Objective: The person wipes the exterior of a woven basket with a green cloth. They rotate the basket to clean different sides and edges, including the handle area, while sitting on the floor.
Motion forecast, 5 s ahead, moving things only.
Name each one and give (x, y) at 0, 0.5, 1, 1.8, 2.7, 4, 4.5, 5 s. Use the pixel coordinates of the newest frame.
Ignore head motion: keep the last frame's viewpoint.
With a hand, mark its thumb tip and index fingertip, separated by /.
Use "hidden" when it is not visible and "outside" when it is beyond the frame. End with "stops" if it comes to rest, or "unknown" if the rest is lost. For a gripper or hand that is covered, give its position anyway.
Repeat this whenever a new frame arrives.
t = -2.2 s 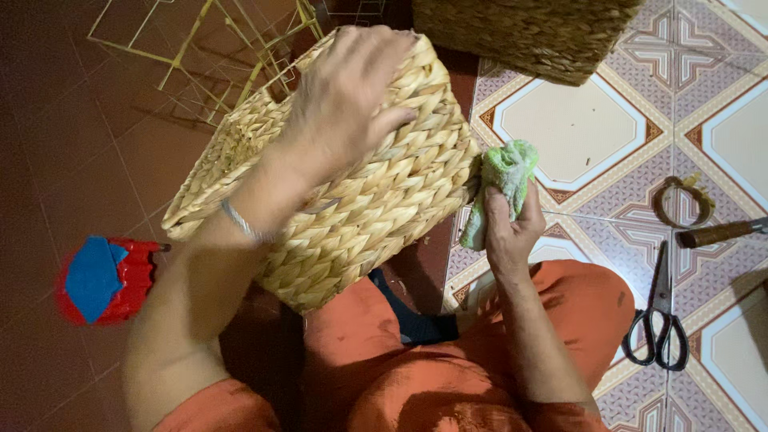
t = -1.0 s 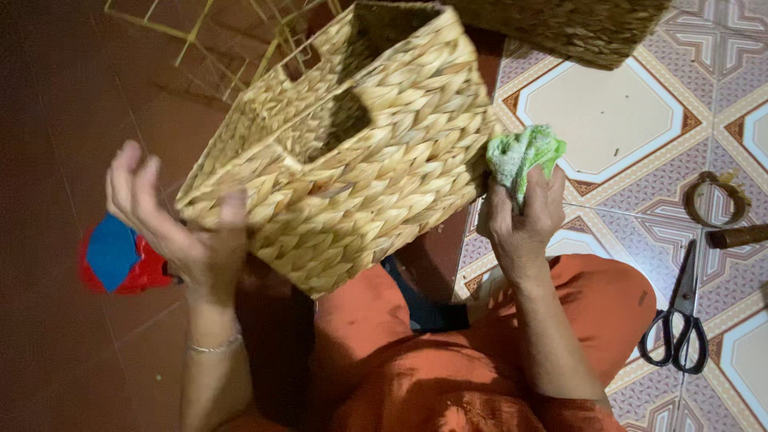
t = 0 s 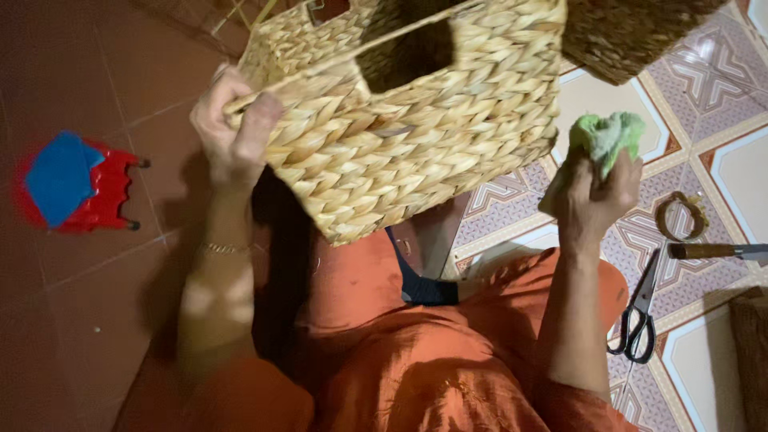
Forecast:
woven rectangular basket: (398, 102) (417, 101) (407, 112) (405, 112) (392, 125) (390, 109) (401, 97) (394, 108)
green cloth: (606, 140) (347, 241) (606, 159) (499, 180) (321, 291) (487, 132) (330, 159) (534, 58)
left hand: (274, 95)/(253, 114) (283, 96)/(262, 120) (276, 106)/(263, 121) (273, 106)/(257, 124) (280, 111)/(258, 121) (265, 100)/(261, 120) (257, 95)/(259, 115) (253, 98)/(259, 118)
right hand: (585, 160)/(596, 150) (363, 272)/(348, 247) (592, 176)/(605, 159) (493, 205)/(502, 184) (342, 317)/(324, 292) (477, 157)/(487, 143) (342, 215)/(328, 162) (519, 82)/(536, 54)

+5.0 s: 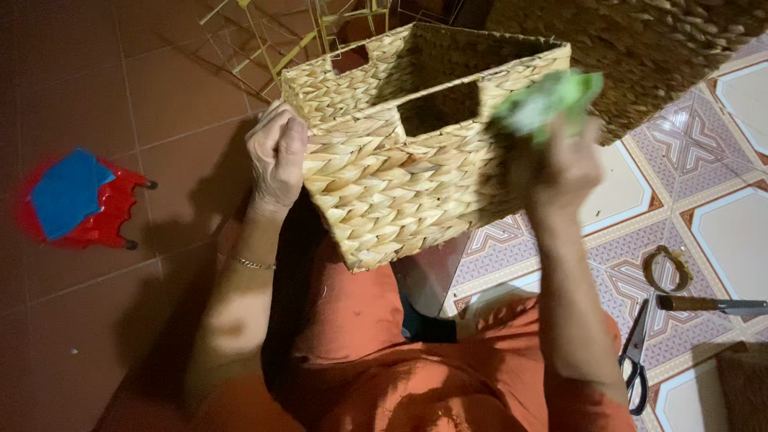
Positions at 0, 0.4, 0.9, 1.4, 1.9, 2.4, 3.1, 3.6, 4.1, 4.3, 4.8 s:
woven rectangular basket: (422, 138) (432, 140) (428, 139) (434, 141) (438, 137) (427, 142) (326, 160) (424, 152) (429, 140) (434, 136) (432, 126)
green cloth: (547, 104) (422, 150) (552, 91) (474, 196) (554, 184) (575, 161) (435, 201) (387, 268) (381, 214) (387, 205) (418, 169)
left hand: (299, 120)/(298, 138) (304, 115)/(303, 138) (312, 112)/(307, 133) (302, 114)/(306, 128) (304, 112)/(309, 135) (317, 193)/(268, 147) (197, 269)/(222, 239) (241, 181)/(269, 152) (272, 157)/(298, 136) (281, 163)/(307, 143) (273, 169)/(227, 125)
right hand: (532, 124)/(549, 101) (413, 193)/(428, 152) (538, 115)/(552, 88) (461, 228)/(478, 203) (544, 198)/(554, 192) (575, 163)/(569, 145) (435, 232)/(429, 205) (388, 316)/(398, 284) (388, 243)/(394, 214) (387, 229)/(392, 196) (430, 187)/(431, 162)

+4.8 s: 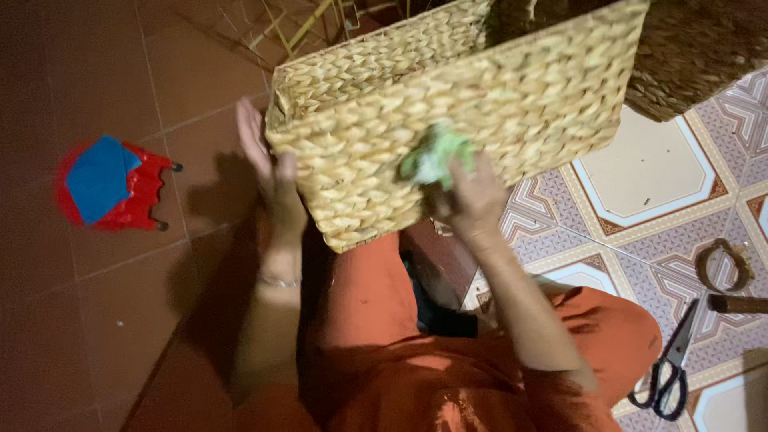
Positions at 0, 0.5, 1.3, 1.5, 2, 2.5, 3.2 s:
woven rectangular basket: (454, 110) (441, 108) (410, 127) (407, 131) (403, 130) (403, 125) (452, 100)
green cloth: (438, 156) (456, 151) (478, 137) (474, 135) (475, 135) (474, 136) (508, 132)
left hand: (289, 157)/(244, 112) (273, 100)/(269, 103) (319, 195)/(303, 183) (325, 222)/(321, 207) (305, 213)/(303, 218) (332, 232)/(329, 220) (295, 94)/(303, 96)
right hand: (449, 175)/(452, 149) (451, 182)/(463, 149) (479, 171)/(472, 144) (478, 171)/(470, 139) (477, 169)/(470, 141) (476, 167)/(471, 139) (507, 150)/(511, 129)

